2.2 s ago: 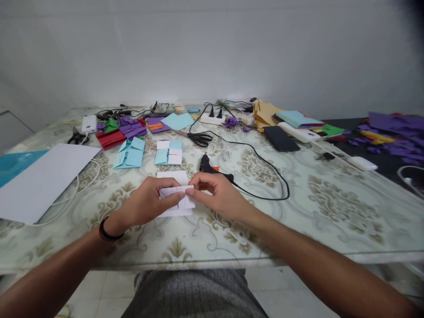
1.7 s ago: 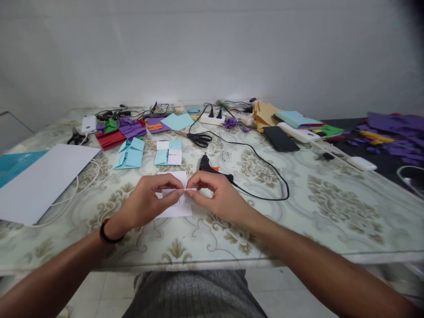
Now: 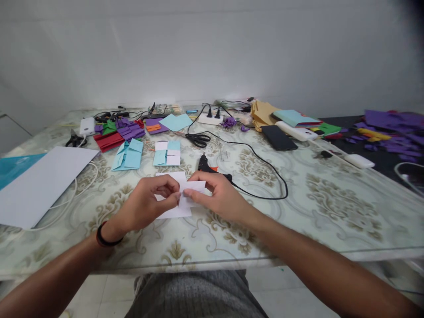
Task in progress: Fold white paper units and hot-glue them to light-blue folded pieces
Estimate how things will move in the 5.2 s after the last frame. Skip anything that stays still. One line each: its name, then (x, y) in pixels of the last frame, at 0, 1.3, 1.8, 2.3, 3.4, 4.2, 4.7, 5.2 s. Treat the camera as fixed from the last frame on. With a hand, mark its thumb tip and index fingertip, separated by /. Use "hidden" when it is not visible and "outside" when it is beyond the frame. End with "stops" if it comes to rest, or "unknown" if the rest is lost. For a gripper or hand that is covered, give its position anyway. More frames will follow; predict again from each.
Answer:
small white folded paper unit: (189, 190) (183, 200) (181, 197) (180, 192) (182, 193) (181, 188) (173, 190) (167, 187)
left hand: (182, 195)/(178, 198) (181, 199)/(180, 206) (183, 197)/(184, 201) (181, 192)/(176, 207) (182, 196)/(172, 212) (180, 189)/(167, 204) (174, 182)/(168, 192) (170, 175)/(162, 187)
right hand: (185, 192)/(187, 193) (181, 198)/(192, 203) (181, 195)/(194, 200) (180, 195)/(185, 202) (183, 190)/(197, 200) (180, 195)/(199, 200) (188, 189)/(193, 197) (212, 157)/(210, 163)

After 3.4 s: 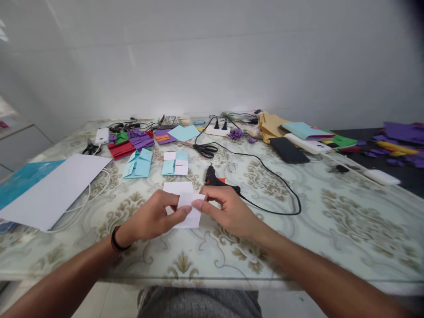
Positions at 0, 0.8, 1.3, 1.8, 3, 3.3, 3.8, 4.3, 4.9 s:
small white folded paper unit: (190, 203) (190, 198) (182, 200) (176, 196) (175, 206) stops
left hand: (191, 206)/(181, 222) (189, 199)/(176, 214) (184, 192)/(177, 201) (179, 185)/(171, 196) (194, 125)/(194, 130) (181, 134)/(180, 139) (151, 158)/(152, 159) (151, 155)/(155, 158) (107, 149)/(112, 158)
right hand: (192, 200)/(206, 212) (189, 205)/(207, 211) (197, 200)/(202, 208) (221, 169)/(218, 174) (234, 145)/(226, 147) (231, 105)/(226, 109) unknown

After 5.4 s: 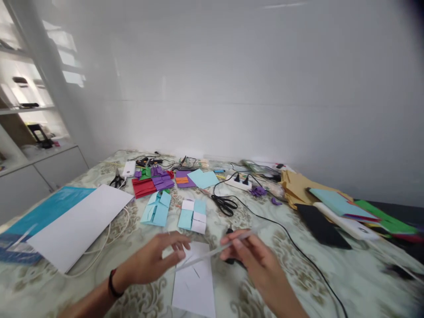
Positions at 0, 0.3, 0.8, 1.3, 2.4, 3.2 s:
black hot glue gun: (230, 247) (230, 247) (230, 247) (230, 244) (242, 236) (238, 242)
long translucent glue stick: (213, 252) (230, 257) (195, 251) (200, 254) (203, 283) (208, 282)
left hand: (184, 251)/(192, 246) (201, 262)/(206, 272) (176, 245)/(177, 249) (181, 263)/(182, 270) (198, 295)/(199, 308) (199, 299)/outside
right hand: (235, 237)/(229, 240) (230, 254)/(222, 257) (251, 273)/(250, 247) (238, 264)/(237, 244) (244, 266)/(244, 245) (237, 271)/(238, 256)

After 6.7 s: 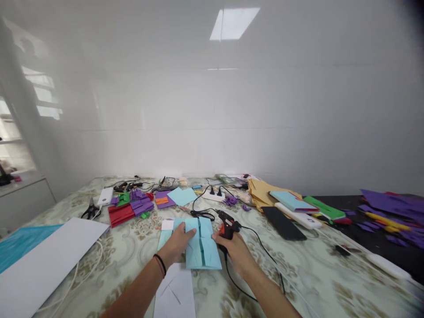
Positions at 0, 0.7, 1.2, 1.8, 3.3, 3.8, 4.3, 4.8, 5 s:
black hot glue gun: (228, 223) (224, 222) (221, 225) (215, 219) (217, 224) (211, 238) (228, 228) (253, 246) (251, 250)
long translucent glue stick: hidden hidden hidden hidden (258, 224) (252, 233) (288, 231) (318, 246) (310, 250)
light-blue folded paper piece: hidden (200, 238) (197, 242) (198, 241) (198, 241) (198, 241) (200, 244) (214, 254) (218, 261)
right hand: (212, 233)/(219, 234) (213, 228)/(216, 234) (210, 229)/(213, 236) (208, 222)/(211, 236) (210, 228)/(212, 237) (204, 243)/(202, 242) (219, 233)/(214, 232) (243, 253)/(238, 253) (243, 258)/(237, 258)

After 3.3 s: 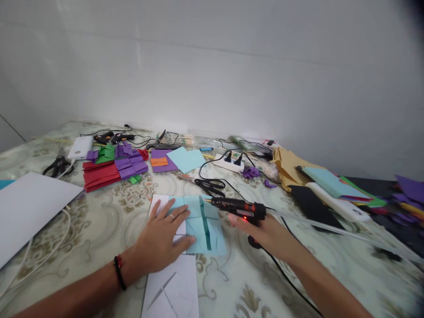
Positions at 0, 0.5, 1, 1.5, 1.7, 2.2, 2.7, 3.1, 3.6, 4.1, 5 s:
black hot glue gun: (238, 208) (224, 223) (262, 221) (309, 261) (300, 261) (262, 273) (262, 275) (261, 276) (260, 277) (267, 279) (285, 281)
long translucent glue stick: (335, 231) (306, 235) outside outside outside (399, 315) (356, 305) (351, 309) (356, 314) (365, 317) outside
light-blue folded paper piece: (204, 224) (204, 224) (206, 226) (229, 250) (232, 256) stops
left hand: (190, 238)/(191, 215) (183, 235)/(187, 209) (196, 222)/(198, 192) (228, 231)/(220, 217) (224, 236)/(224, 218) (210, 245)/(230, 250) (223, 275)/(229, 245) stops
right hand: (228, 215)/(226, 221) (215, 230)/(208, 222) (249, 230)/(233, 218) (297, 275)/(272, 258) (289, 278)/(266, 262) (252, 279)/(253, 280) (248, 275)/(248, 279) (246, 272)/(249, 282) (244, 275)/(242, 278) (251, 276)/(257, 289) (264, 277)/(267, 277)

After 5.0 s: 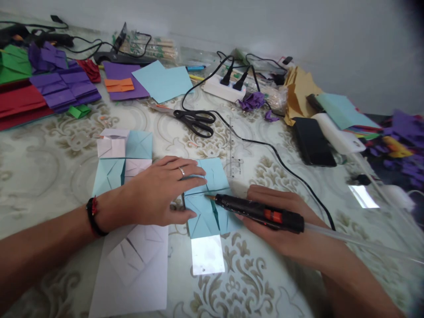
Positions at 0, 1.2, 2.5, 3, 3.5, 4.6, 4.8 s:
black hot glue gun: (259, 212) (266, 219) hidden (282, 239) (278, 234) (271, 227) (289, 226)
long translucent glue stick: (364, 243) (375, 246) hidden (393, 245) outside hidden hidden
right hand: (238, 210)/(240, 210) (251, 219)/(245, 216) unknown

